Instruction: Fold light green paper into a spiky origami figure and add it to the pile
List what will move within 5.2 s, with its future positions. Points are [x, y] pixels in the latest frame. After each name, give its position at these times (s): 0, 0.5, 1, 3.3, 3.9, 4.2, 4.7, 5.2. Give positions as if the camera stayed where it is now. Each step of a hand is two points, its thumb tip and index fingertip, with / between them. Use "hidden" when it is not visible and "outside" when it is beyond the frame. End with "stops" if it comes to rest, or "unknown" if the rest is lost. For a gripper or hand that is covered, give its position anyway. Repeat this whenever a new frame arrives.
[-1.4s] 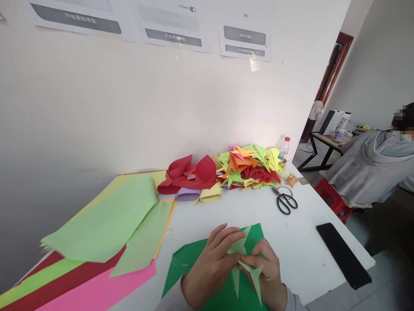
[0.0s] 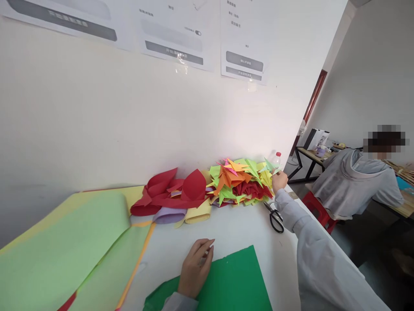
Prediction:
left hand: [214, 248]/[217, 242] [214, 248]/[218, 244] [214, 249]/[217, 244] [215, 249]/[217, 246] [214, 250]/[217, 246] [214, 247]/[219, 246] [214, 248]/[221, 244] [153, 282]/[154, 270]
right hand: [273, 169]/[275, 170] [269, 175]/[272, 173] [268, 179]/[271, 177] [272, 176]/[275, 175] [269, 178]/[271, 176] [270, 177]/[272, 178] [270, 190]/[273, 189] [247, 235]/[246, 234]

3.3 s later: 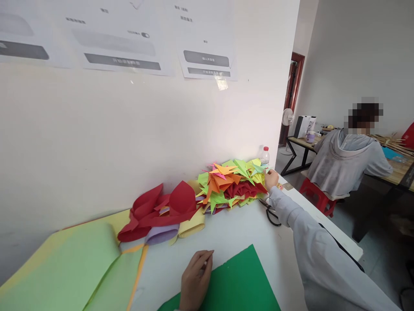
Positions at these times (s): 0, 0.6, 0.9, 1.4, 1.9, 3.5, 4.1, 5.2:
pink paper sheet: hidden hidden outside outside outside outside outside [221, 273]
left hand: [212, 257]/[215, 253] [212, 257]/[216, 253] [212, 255]/[217, 253] [213, 255]/[220, 249] [152, 304]/[153, 292] outside outside outside
right hand: [264, 171]/[266, 170] [260, 173]/[263, 171] [261, 173]/[263, 173] [261, 185]/[265, 184] [244, 235]/[243, 234] [245, 234]/[244, 235] [241, 242]/[239, 243] [258, 259]/[258, 263]

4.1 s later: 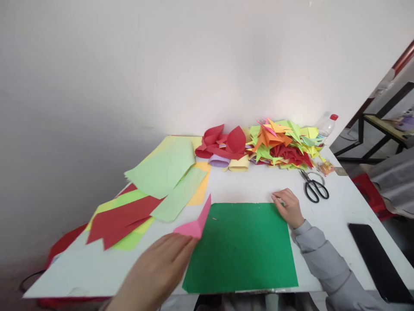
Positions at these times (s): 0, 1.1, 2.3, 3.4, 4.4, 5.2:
pink paper sheet: [197, 225] [255, 209] [253, 204] [252, 204] [254, 207] [254, 210]
left hand: [187, 251]/[203, 244] [231, 223]/[233, 223] [229, 219]/[228, 223] [230, 218]/[229, 225] [254, 245]/[254, 224] [263, 249]/[261, 219]
right hand: [275, 197]/[272, 197] [284, 218]/[282, 220] [282, 209]/[288, 216] [281, 209]/[288, 216] [282, 211]/[284, 215] [259, 240]/[263, 219]

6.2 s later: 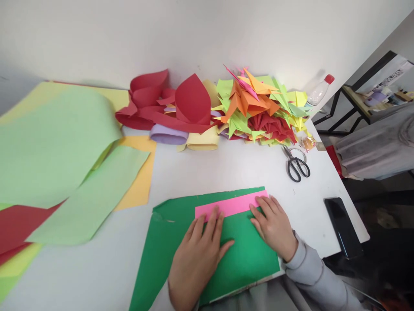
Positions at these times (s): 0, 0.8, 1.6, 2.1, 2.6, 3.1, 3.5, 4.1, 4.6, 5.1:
pink paper sheet: [232, 206] [234, 219] [236, 216] [218, 215] [235, 226] [229, 217] [239, 226] [211, 216] [232, 231] [225, 231]
left hand: [229, 238]/[222, 216] [212, 231]/[207, 234] [234, 225]/[235, 223] [207, 229]/[212, 226] [231, 234]/[234, 231] [198, 225]/[208, 220] [229, 232]/[237, 227] [186, 230]/[198, 224] [206, 242]/[222, 241] [168, 242]/[172, 243]
right hand: [251, 218]/[249, 207] [267, 209]/[265, 203] [241, 221]/[239, 220] [274, 208]/[268, 204] [245, 226]/[240, 227] [262, 216]/[252, 217] [246, 228]/[239, 229] [272, 216]/[265, 217] [248, 222]/[243, 224] [255, 225]/[253, 223]

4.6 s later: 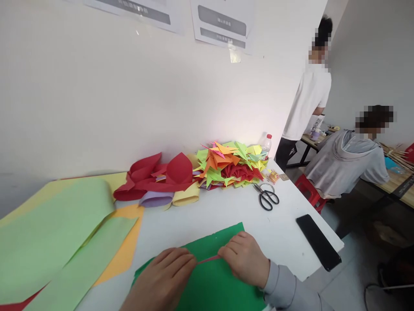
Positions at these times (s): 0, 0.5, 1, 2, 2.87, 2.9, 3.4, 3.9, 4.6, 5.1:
pink paper sheet: [208, 259] [203, 261] [211, 240] [215, 262] [226, 270] [226, 271] [223, 269] stops
left hand: [186, 265]/[200, 267] [157, 270]/[159, 277] [202, 242]/[207, 227] [203, 244]/[210, 239] [210, 243]/[218, 236] [210, 243]/[217, 236] [209, 244]/[216, 236] [210, 245]/[217, 236] stops
right hand: [224, 251]/[220, 255] [229, 251]/[230, 253] [227, 237]/[230, 251] [218, 240]/[221, 237] [223, 227]/[219, 220] [223, 227]/[218, 221] [217, 237]/[210, 236] [221, 234]/[210, 232] [221, 233]/[209, 237] [221, 235]/[212, 240]

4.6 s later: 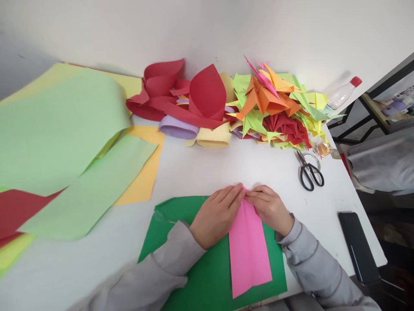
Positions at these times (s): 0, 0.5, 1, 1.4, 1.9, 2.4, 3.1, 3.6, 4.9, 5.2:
pink paper sheet: [248, 242] [248, 243] [249, 243] [250, 244] [249, 243] [249, 239] [252, 250] [244, 252] [248, 179] [248, 184]
left hand: [236, 205]/[247, 193] [236, 206]/[247, 195] [242, 207]/[247, 194] [237, 210]/[246, 199] [236, 207]/[246, 198] [237, 205]/[246, 196] [236, 202]/[239, 206] [229, 198]/[228, 204] [230, 202]/[220, 198] [226, 200]/[217, 203]
right hand: [253, 200]/[238, 199] [251, 201]/[240, 203] [251, 203]/[244, 203] [249, 204]/[244, 200] [252, 209]/[250, 205] [250, 193]/[253, 192] [241, 202]/[240, 206] [246, 205]/[243, 207] [239, 210]/[234, 203] [238, 215]/[236, 217]

